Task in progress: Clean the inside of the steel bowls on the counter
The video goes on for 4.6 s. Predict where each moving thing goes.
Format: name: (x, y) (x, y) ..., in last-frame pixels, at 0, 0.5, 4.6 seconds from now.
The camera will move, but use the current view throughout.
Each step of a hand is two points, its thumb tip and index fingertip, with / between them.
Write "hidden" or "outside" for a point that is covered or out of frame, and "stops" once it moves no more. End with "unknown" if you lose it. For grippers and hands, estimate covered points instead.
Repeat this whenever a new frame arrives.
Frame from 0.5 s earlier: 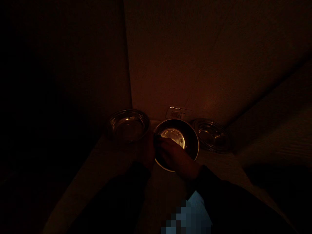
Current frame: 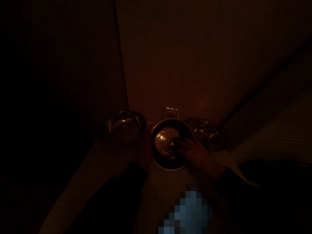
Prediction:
steel bowl with patterned base: (172, 144) (171, 143) (174, 153)
dark scouring sponge: (177, 148) (160, 155) (159, 135)
right hand: (182, 153)/(174, 153) (159, 156)/(154, 156) (155, 137)/(151, 136)

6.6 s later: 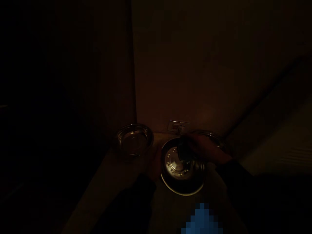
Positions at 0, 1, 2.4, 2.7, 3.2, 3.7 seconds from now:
dark scouring sponge: (184, 149) (169, 148) (170, 148) (178, 147) (183, 148) (170, 149)
right hand: (187, 142)/(181, 136) (168, 147)/(163, 145) (170, 147)/(163, 142) (179, 142)/(173, 137) (183, 141)/(177, 137) (172, 146)/(164, 142)

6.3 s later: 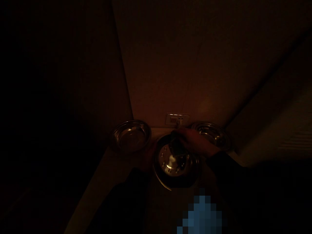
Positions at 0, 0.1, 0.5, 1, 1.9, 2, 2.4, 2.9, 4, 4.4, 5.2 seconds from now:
steel bowl with patterned base: (176, 162) (176, 162) (177, 161) (177, 166) (175, 167) (176, 168) (177, 171) (175, 176) (178, 173) (179, 174) (180, 177)
dark scouring sponge: (177, 144) (184, 148) (180, 145) (169, 145) (169, 146) (170, 146) (172, 153) (168, 157) (174, 156) (177, 156) (174, 158)
right hand: (179, 138)/(172, 134) (186, 139)/(179, 136) (180, 137)/(175, 136) (169, 140)/(161, 136) (170, 141)/(162, 136) (171, 141)/(162, 137) (171, 146)/(164, 145) (162, 147)/(158, 146) (171, 145)/(165, 145) (173, 146)/(166, 146) (167, 147)/(163, 148)

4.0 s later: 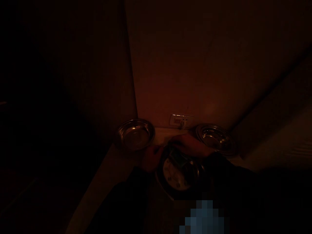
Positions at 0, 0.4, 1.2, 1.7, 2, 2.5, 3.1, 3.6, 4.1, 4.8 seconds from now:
steel bowl with patterned base: (179, 173) (180, 174) (181, 177) (178, 166) (178, 164) (179, 162) stops
dark scouring sponge: (177, 156) (179, 156) (176, 159) (190, 147) (209, 166) (193, 195) (185, 182) (185, 184) (180, 184) (182, 183)
left hand: (163, 146)/(167, 149) (164, 147)/(167, 150) (165, 148)/(168, 152) (160, 145)/(163, 148) (157, 145)/(161, 149) (156, 145)/(160, 148) (156, 146)/(160, 147) (155, 146)/(159, 147) (155, 146)/(159, 145) (155, 147)/(159, 144)
right hand: (174, 145)/(168, 145) (176, 146)/(169, 146) (170, 146)/(166, 148) (188, 138)/(182, 136) (207, 161)/(195, 156) (189, 181)/(181, 178) (189, 189)/(183, 180) (184, 187)/(176, 182) (177, 182)/(174, 183) (176, 179)/(175, 181)

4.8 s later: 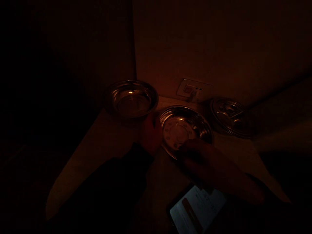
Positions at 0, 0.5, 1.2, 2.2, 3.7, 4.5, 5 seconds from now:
steel bowl with patterned base: (185, 135) (185, 135) (185, 135) (186, 135) (187, 136) (191, 134) (189, 134)
dark scouring sponge: (188, 160) (183, 160) (181, 161) (178, 159) (170, 160) (185, 161) (200, 162)
left hand: (158, 118)/(162, 115) (157, 118)/(162, 116) (158, 118)/(163, 116) (158, 119)/(163, 116) (162, 119)/(169, 114) (166, 117)/(172, 117) (164, 120)/(168, 112)
right hand: (180, 155)/(178, 157) (179, 155)/(177, 156) (178, 155)/(177, 157) (176, 154)/(175, 155) (176, 160)/(173, 157) (188, 165)/(180, 155) (201, 161)/(191, 157)

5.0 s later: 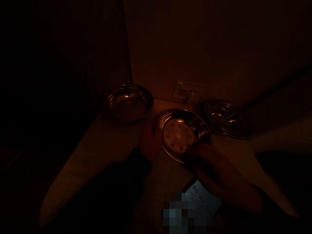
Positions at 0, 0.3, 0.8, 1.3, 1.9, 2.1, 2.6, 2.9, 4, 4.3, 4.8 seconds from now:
dark scouring sponge: (194, 164) (172, 157) (172, 160) (191, 164) (181, 160) (180, 157) (173, 154) (181, 156) (176, 154) (181, 155) (181, 156)
right hand: (194, 163)/(184, 158) (173, 156)/(172, 157) (174, 158)/(171, 160) (191, 164)/(184, 163) (181, 162)/(175, 154) (183, 159)/(174, 154) (174, 155)/(170, 156) (178, 155)/(175, 157) (174, 153)/(174, 155) (178, 157)/(176, 157) (182, 158)/(175, 154)

